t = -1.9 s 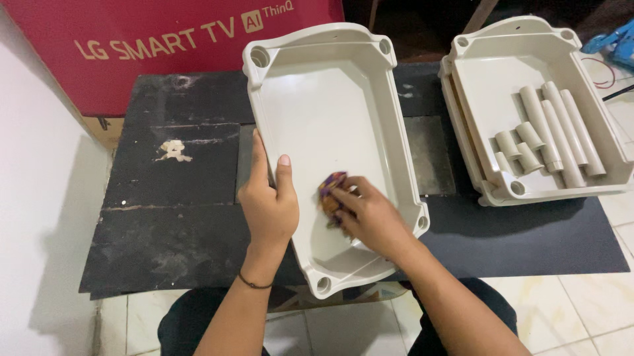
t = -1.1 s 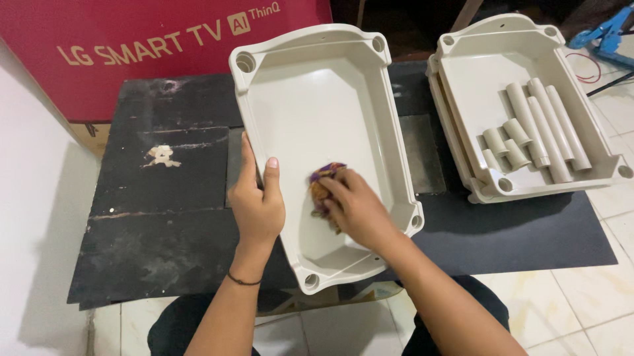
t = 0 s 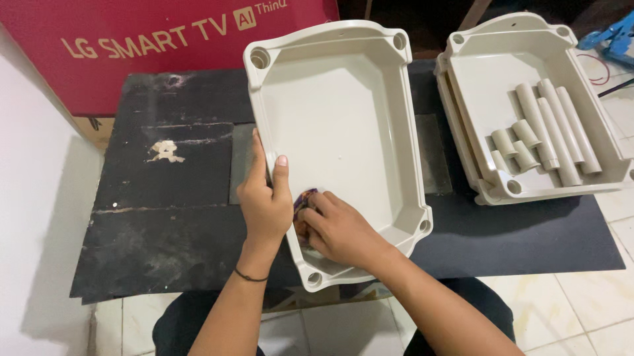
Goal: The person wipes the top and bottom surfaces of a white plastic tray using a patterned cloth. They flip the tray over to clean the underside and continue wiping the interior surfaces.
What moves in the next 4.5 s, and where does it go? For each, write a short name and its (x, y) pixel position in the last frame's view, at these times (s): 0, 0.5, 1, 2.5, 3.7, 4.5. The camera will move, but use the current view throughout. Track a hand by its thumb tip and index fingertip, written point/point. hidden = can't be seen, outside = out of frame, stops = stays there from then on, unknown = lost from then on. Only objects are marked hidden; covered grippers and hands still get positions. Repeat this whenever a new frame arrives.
patterned purple and orange cloth: (306, 214) (311, 216) (327, 202) (334, 188) (314, 222) (350, 195)
right hand: (317, 229)/(308, 212) (321, 232)/(313, 217) (345, 212)/(338, 193) (333, 213)/(329, 176) (319, 231)/(305, 212) (359, 200)/(348, 180)

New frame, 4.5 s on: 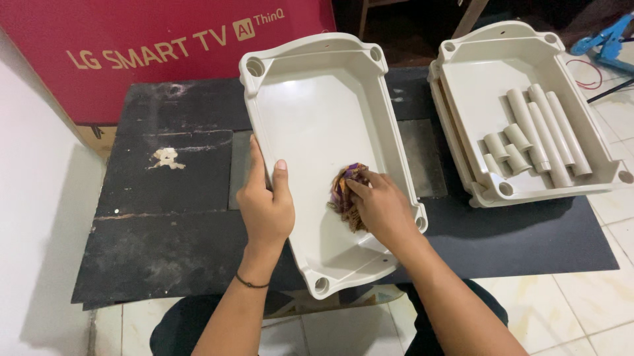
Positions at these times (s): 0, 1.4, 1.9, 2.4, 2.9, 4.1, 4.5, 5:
white plastic tray: (329, 161) (315, 143) (323, 140) (325, 144) (325, 145) (323, 145) (326, 137) (322, 139)
patterned purple and orange cloth: (348, 196) (352, 201) (338, 217) (347, 210) (348, 211) (318, 231) (316, 224) (308, 233)
left hand: (282, 163)/(255, 135) (270, 159)/(239, 132) (275, 167)/(243, 135) (276, 169)/(248, 139) (276, 170)/(248, 141) (273, 171)/(243, 144) stops
right hand: (356, 201)/(345, 181) (360, 215)/(365, 193) (351, 220)/(349, 210) (360, 214)/(357, 202) (356, 214)/(354, 200) (338, 224)/(336, 209) (334, 224)/(329, 207) (324, 233)/(316, 219)

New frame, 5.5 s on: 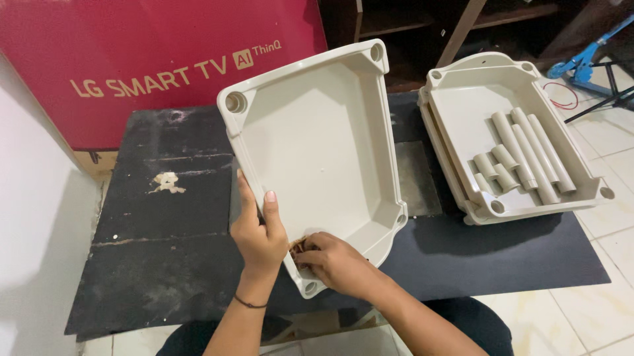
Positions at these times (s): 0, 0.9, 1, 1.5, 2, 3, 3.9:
patterned purple and orange cloth: (300, 253) (346, 229) (335, 239) (344, 244) (339, 240) (336, 233) (326, 235)
left hand: (269, 195)/(242, 170) (268, 198)/(237, 174) (270, 201)/(237, 175) (265, 213)/(232, 189) (271, 217)/(238, 192) (263, 212)/(235, 186) (262, 211)/(232, 184)
right hand: (310, 266)/(296, 257) (354, 233)/(347, 223) (345, 242)/(336, 232) (359, 266)/(344, 238) (337, 263)/(333, 240) (337, 264)/(330, 237) (330, 264)/(323, 237)

